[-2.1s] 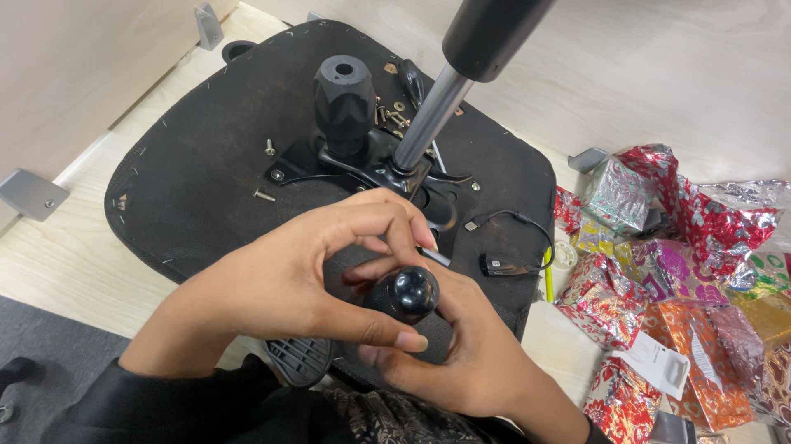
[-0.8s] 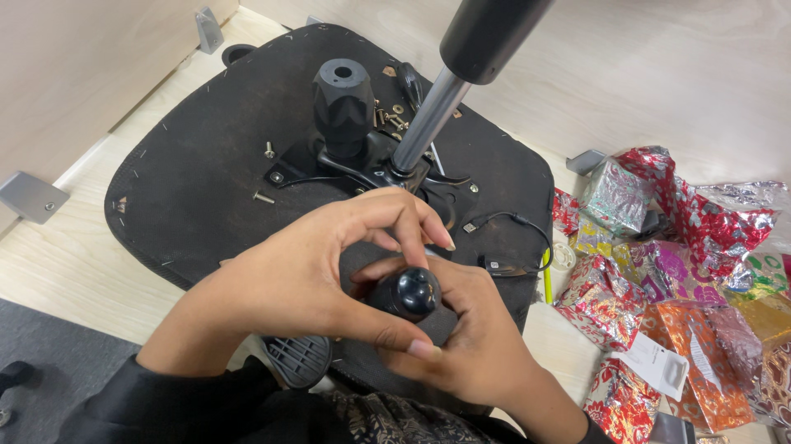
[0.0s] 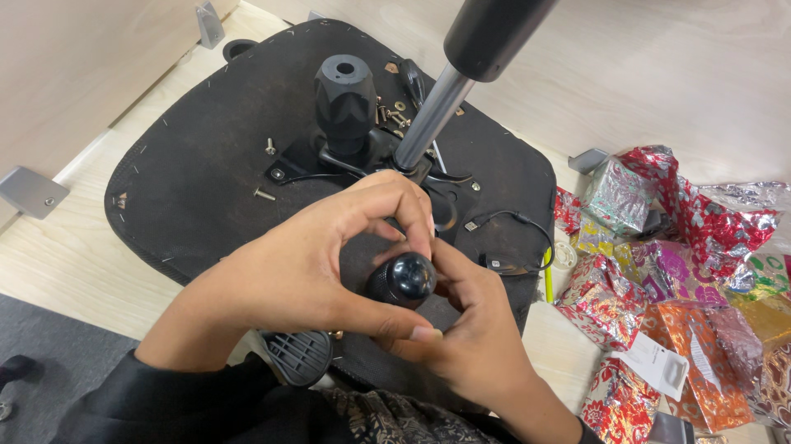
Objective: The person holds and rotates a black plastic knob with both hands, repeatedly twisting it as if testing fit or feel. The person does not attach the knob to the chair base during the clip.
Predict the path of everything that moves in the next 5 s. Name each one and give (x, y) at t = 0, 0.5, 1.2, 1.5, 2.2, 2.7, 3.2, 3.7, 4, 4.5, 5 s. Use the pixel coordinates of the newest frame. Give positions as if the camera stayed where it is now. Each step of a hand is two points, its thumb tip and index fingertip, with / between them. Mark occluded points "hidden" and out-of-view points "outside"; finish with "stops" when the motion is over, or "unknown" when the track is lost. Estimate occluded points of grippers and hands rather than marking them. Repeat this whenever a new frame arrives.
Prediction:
black ribbed knob-shaped handle: (404, 280) (406, 285) (425, 294) (419, 293) (417, 290) (422, 303) (419, 291) (427, 298) (415, 292) (426, 308) (414, 303)
left hand: (417, 342)/(416, 263) (406, 338)/(426, 282) (412, 339)/(438, 276) (413, 343)/(445, 283) (422, 350)/(438, 275) (416, 359)/(455, 311) (436, 351)/(441, 284) (435, 350)/(435, 301) (433, 355)/(426, 282) (417, 360)/(449, 323) (419, 372)/(428, 306)
right hand: (384, 333)/(388, 260) (378, 341)/(370, 277) (397, 337)/(373, 277) (384, 347)/(376, 259) (372, 343)/(384, 275) (400, 356)/(380, 292) (394, 343)/(402, 258) (397, 344)/(374, 295) (386, 342)/(391, 279) (397, 358)/(377, 294) (384, 353)/(393, 297)

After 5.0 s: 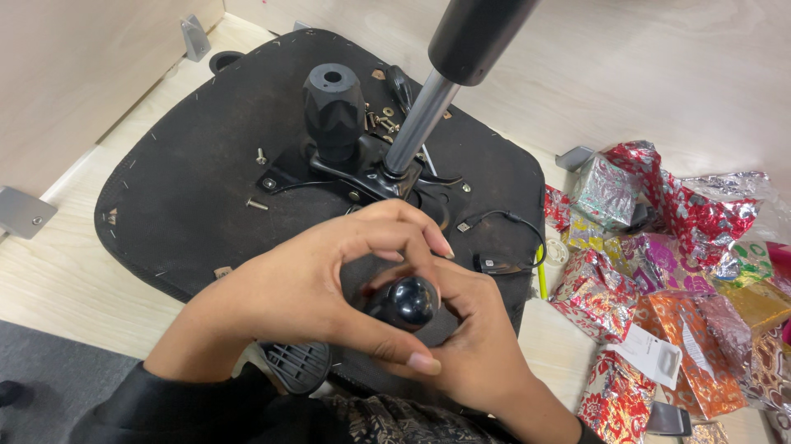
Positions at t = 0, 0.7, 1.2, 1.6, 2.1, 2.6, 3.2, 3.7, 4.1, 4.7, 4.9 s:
black ribbed knob-shaped handle: (405, 303) (412, 297) (415, 310) (421, 297) (401, 302) (409, 303) (411, 309) (420, 302) (419, 325) (407, 279) (402, 282)
left hand: (412, 370)/(419, 305) (424, 357)/(408, 290) (421, 375)/(450, 301) (428, 356)/(425, 286) (407, 369)/(420, 291) (400, 355)/(422, 285) (397, 362)/(444, 303) (412, 350)/(425, 285) (407, 385)/(446, 319) (438, 330)/(414, 268) (425, 338)/(406, 272)
right hand: (378, 354)/(386, 298) (368, 374)/(371, 293) (388, 367)/(372, 301) (383, 369)/(371, 290) (378, 362)/(373, 295) (370, 358)/(363, 298) (385, 362)/(362, 290) (374, 338)/(389, 287) (384, 373)/(374, 298) (377, 332)/(394, 272) (387, 335)/(396, 277)

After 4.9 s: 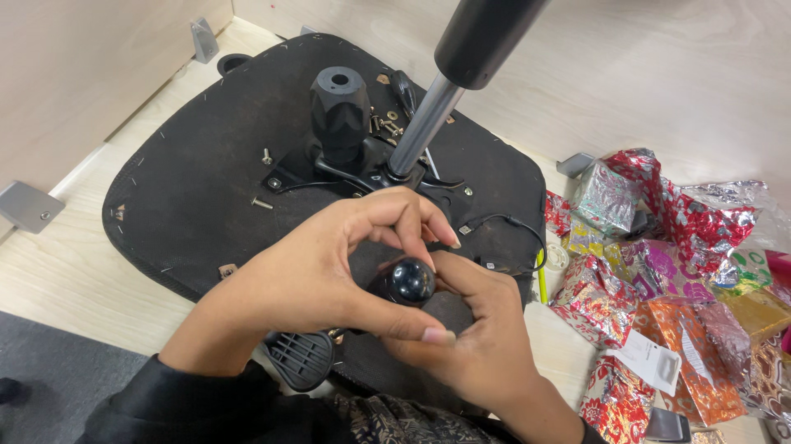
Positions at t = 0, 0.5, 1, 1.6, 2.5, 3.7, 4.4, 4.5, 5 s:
black ribbed knob-shaped handle: (408, 282) (421, 305) (425, 315) (407, 284) (433, 306) (416, 301) (419, 318) (411, 297) (417, 317)
left hand: (431, 336)/(413, 272) (413, 363)/(453, 296) (428, 367)/(457, 291) (435, 344)/(423, 282) (413, 352)/(433, 288) (426, 358)/(437, 292) (427, 379)/(441, 317) (433, 348)/(410, 287) (416, 373)/(449, 328)
right hand: (392, 334)/(401, 277) (397, 364)/(374, 290) (388, 370)/(376, 307) (396, 338)/(400, 282) (390, 361)/(390, 287) (375, 362)/(381, 300) (383, 371)/(382, 304) (388, 349)/(386, 283) (383, 367)/(381, 292)

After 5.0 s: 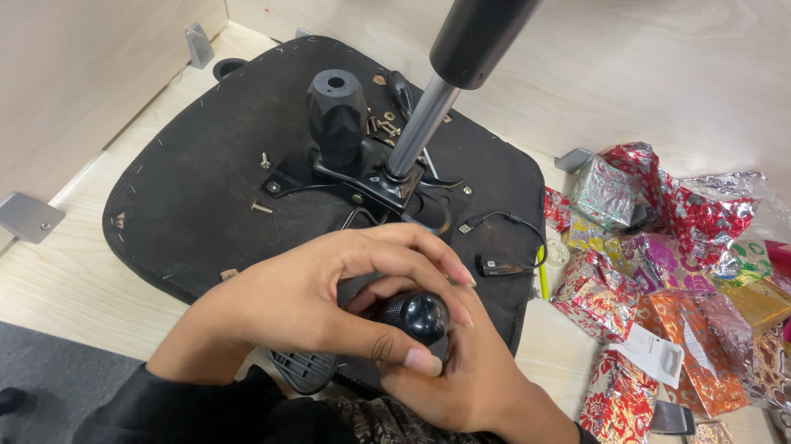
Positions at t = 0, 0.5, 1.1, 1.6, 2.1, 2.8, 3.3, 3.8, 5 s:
black ribbed knob-shaped handle: (417, 318) (410, 323) (417, 317) (422, 301) (419, 329) (417, 321) (416, 328) (413, 313) (421, 350)
left hand: (416, 375)/(448, 329) (418, 392)/(436, 311) (415, 362)/(445, 295) (427, 351)/(429, 288) (415, 377)/(446, 308) (411, 368)/(440, 307) (407, 385)/(467, 331) (421, 367)/(423, 300) (413, 410)/(464, 365)
right hand: (384, 369)/(380, 294) (381, 378)/(373, 310) (395, 368)/(375, 312) (378, 341)/(397, 275) (394, 379)/(365, 318) (381, 373)/(371, 305) (378, 378)/(360, 313) (385, 367)/(380, 297) (389, 408)/(369, 349)

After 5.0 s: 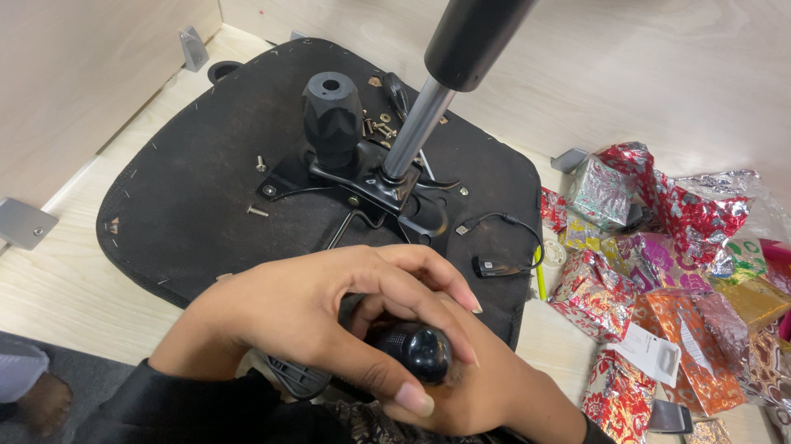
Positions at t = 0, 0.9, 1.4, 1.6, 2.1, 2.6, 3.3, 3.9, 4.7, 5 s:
black ribbed knob-shaped handle: (418, 352) (421, 336) (428, 323) (431, 335) (429, 347) (423, 337) (430, 332) (446, 378) (426, 323) (448, 367)
left hand: (409, 412)/(459, 366) (426, 397)/(464, 347) (438, 374)/(427, 308) (432, 384)/(440, 322) (426, 402)/(466, 358) (419, 394)/(447, 328) (427, 396)/(451, 329) (415, 412)/(472, 365) (417, 368)/(424, 310) (423, 386)/(475, 349)
right hand: (386, 410)/(366, 351) (387, 390)/(365, 333) (384, 372)/(384, 329) (392, 381)/(386, 333) (385, 397)/(372, 337) (385, 386)/(380, 340) (389, 385)/(395, 304) (374, 431)/(390, 391) (361, 378)/(381, 334) (376, 405)/(398, 390)

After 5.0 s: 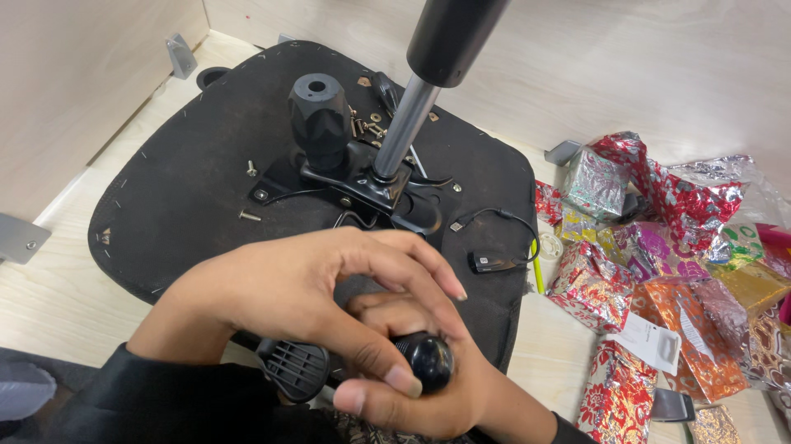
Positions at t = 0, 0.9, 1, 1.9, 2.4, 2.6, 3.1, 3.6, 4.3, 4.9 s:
black ribbed knob-shaped handle: (423, 361) (392, 278) (392, 284) (407, 312) (401, 280) (410, 286) (401, 305) (398, 303) (411, 296) (409, 318)
left hand: (394, 382)/(446, 343) (406, 330)/(415, 287) (397, 323)/(423, 301) (405, 356)/(440, 327) (413, 326)/(400, 276) (403, 328)/(422, 276) (400, 360)/(433, 300) (381, 349)/(403, 285) (420, 345)/(409, 278) (402, 368)/(446, 323)
right hand: (353, 402)/(376, 386) (382, 324)/(373, 285) (378, 337)/(360, 282) (362, 361)/(355, 326) (363, 329)/(365, 282) (371, 337)/(365, 292) (362, 359)/(359, 301) (368, 355)/(364, 286) (368, 335)/(373, 295) (374, 369)/(369, 284)

